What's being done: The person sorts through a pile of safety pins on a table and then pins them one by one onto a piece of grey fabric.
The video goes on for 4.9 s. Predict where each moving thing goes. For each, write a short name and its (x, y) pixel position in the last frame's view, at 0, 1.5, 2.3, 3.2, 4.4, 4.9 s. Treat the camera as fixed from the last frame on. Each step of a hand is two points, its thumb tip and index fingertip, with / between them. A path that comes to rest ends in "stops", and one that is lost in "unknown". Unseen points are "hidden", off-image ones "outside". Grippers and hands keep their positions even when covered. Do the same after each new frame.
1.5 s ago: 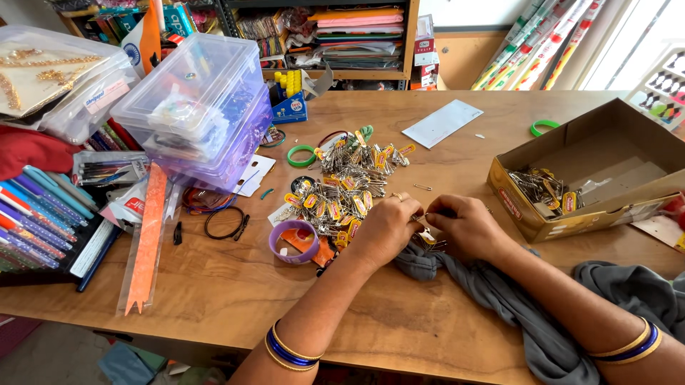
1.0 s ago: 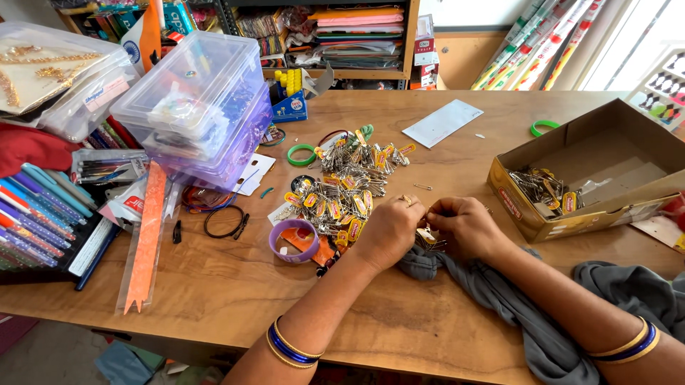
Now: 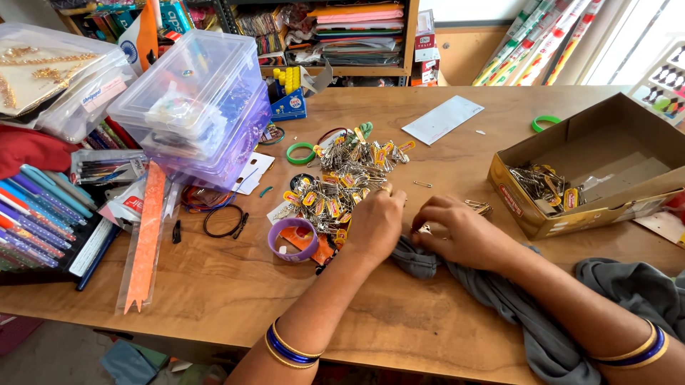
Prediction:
grey fabric: (519, 307) (506, 295) (504, 295) (509, 295) (522, 298) (522, 298)
bunch of safety pins with yellow tags: hidden hidden hidden (431, 225) (397, 220) (405, 230)
left hand: (393, 205)/(397, 204) (424, 264)/(421, 261) (412, 250)/(413, 248) (417, 238)/(409, 230) (401, 201)/(414, 202) (398, 215)/(419, 204)
right hand: (418, 240)/(416, 228) (436, 222)/(428, 222) (424, 235)/(419, 222) (424, 239)/(416, 216) (440, 200)/(426, 196) (436, 196)/(426, 199)

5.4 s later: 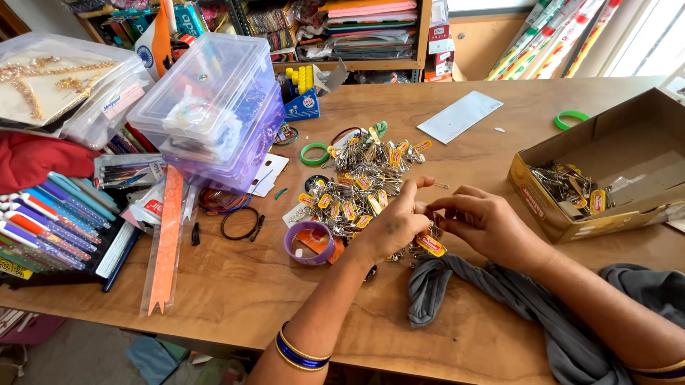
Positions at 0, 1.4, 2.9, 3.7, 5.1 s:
grey fabric: (546, 306) (546, 306) (546, 306) (587, 319) (491, 288)
bunch of safety pins with yellow tags: (429, 237) (417, 207) (427, 213) (422, 213) (433, 232)
left hand: (425, 222)/(429, 186) (399, 205)/(415, 186) (427, 201)/(431, 202) (413, 197)/(427, 202) (438, 201)/(450, 207)
right hand: (442, 226)/(432, 209) (452, 238)/(455, 231) (534, 209)/(539, 198) outside (472, 232)/(445, 196)

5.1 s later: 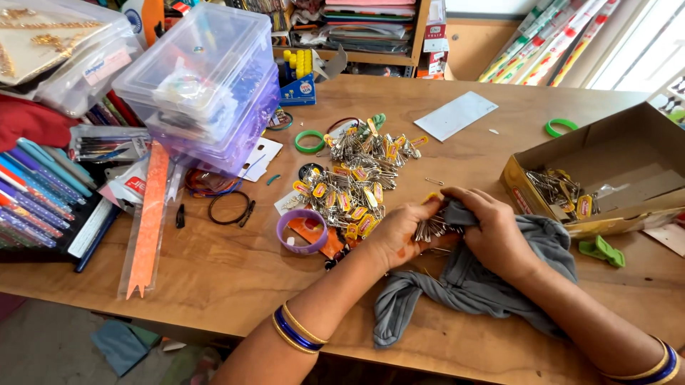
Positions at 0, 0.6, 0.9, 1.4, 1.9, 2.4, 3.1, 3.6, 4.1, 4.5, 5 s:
left hand: (436, 195)/(447, 202) (438, 201)/(456, 210) (432, 193)/(449, 203) (429, 194)/(448, 208) (414, 186)/(443, 203) (426, 193)/(440, 207) (433, 205)/(450, 207) (434, 209)/(444, 205) (437, 208)/(440, 200) (421, 201)/(440, 198) (403, 180)/(432, 191)
right hand: (470, 226)/(446, 190) (464, 217)/(451, 197) (461, 217)/(459, 190) (462, 214)/(458, 199) (445, 238)/(438, 202) (451, 239)/(433, 213) (463, 215)/(460, 194) (467, 228)/(445, 201) (479, 197)/(478, 174) (467, 225)/(448, 194) (495, 180)/(511, 167)

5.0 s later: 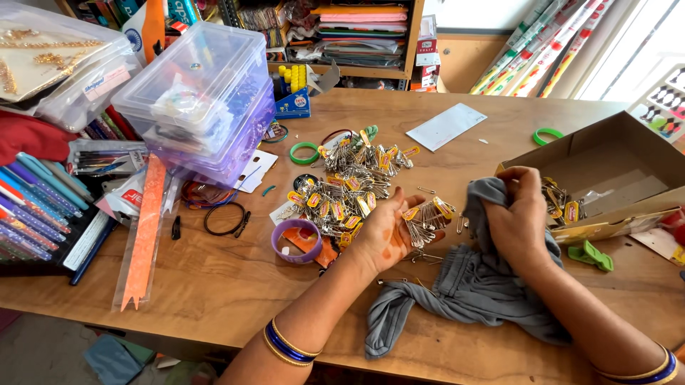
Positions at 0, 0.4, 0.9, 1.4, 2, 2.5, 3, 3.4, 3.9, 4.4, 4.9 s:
grey fabric: (484, 283) (485, 286) (481, 294) (481, 289) (484, 294) (502, 301) stops
bunch of safety pins with yellow tags: (426, 220) (420, 210) (421, 212) (426, 217) (422, 206) (424, 212) (424, 224) (438, 212) (495, 207) (563, 201) (563, 201)
left hand: (396, 189)/(424, 200) (386, 183)/(410, 191) (411, 196)/(432, 189) (423, 211)/(430, 197) (413, 194)/(418, 195) (420, 199)/(418, 199) (422, 214)/(421, 192) (427, 216)/(420, 182) (411, 200)/(414, 188) (365, 200)/(365, 200) (358, 171)/(356, 166)
right hand: (484, 188)/(499, 175) (474, 206)/(473, 184) (439, 245)/(426, 215) (457, 207)/(455, 210) (509, 274)/(505, 239) (512, 305)/(501, 244) (408, 240)/(396, 208) (436, 218)/(425, 202) (556, 170)/(548, 153) (453, 213)/(442, 206) (447, 216)/(438, 208)

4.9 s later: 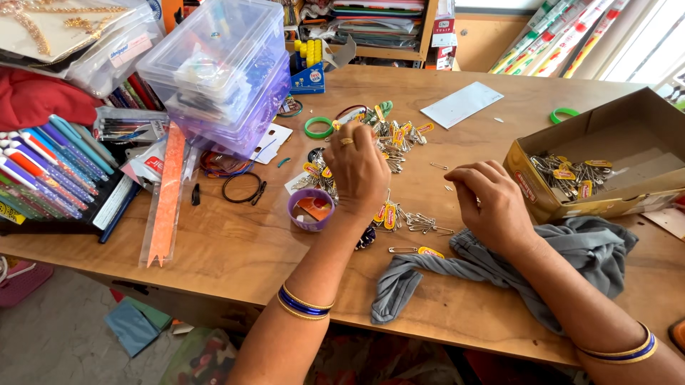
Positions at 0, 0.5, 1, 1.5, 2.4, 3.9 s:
bunch of safety pins with yellow tags: (351, 134) (450, 168) (439, 184) (442, 185) (449, 178) (433, 175)
left hand: (372, 140)/(371, 134) (450, 181)/(453, 175) (435, 176)/(435, 171) (443, 179)/(440, 163) (442, 182)/(445, 173) (430, 179)/(427, 166)
right hand: (459, 184)/(451, 176) (452, 188)/(460, 156) (452, 186)/(442, 170) (458, 177)/(450, 175) (471, 167)/(463, 168) (459, 177)/(454, 174)

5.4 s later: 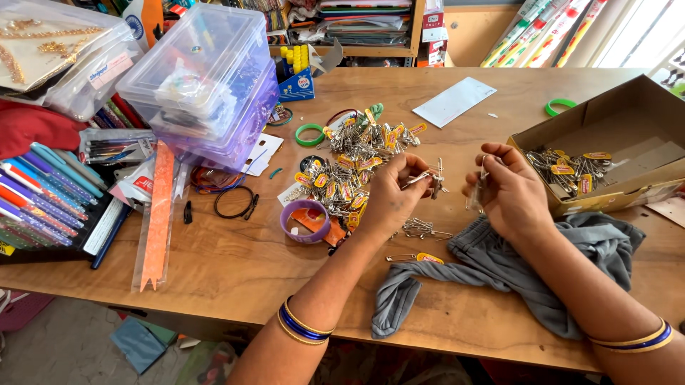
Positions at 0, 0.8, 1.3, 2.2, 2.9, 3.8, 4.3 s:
grey fabric: (517, 273) (517, 273) (517, 273) (517, 273) (517, 273) (523, 269) (502, 271)
bunch of safety pins with yellow tags: (437, 180) (445, 189) (442, 188) (438, 192) (440, 194) (442, 204) (461, 231)
left hand: (429, 178)/(426, 173) (425, 177)/(430, 180) (442, 188)/(435, 181) (440, 188)/(441, 179) (439, 187)/(434, 180) (458, 210)/(447, 205) (474, 243)/(477, 230)
right hand: (491, 159)/(486, 150) (471, 166)/(460, 164) (467, 169)/(457, 165) (450, 186)/(438, 188) (447, 187)/(442, 192) (535, 235)/(551, 234) (523, 216)/(537, 214)

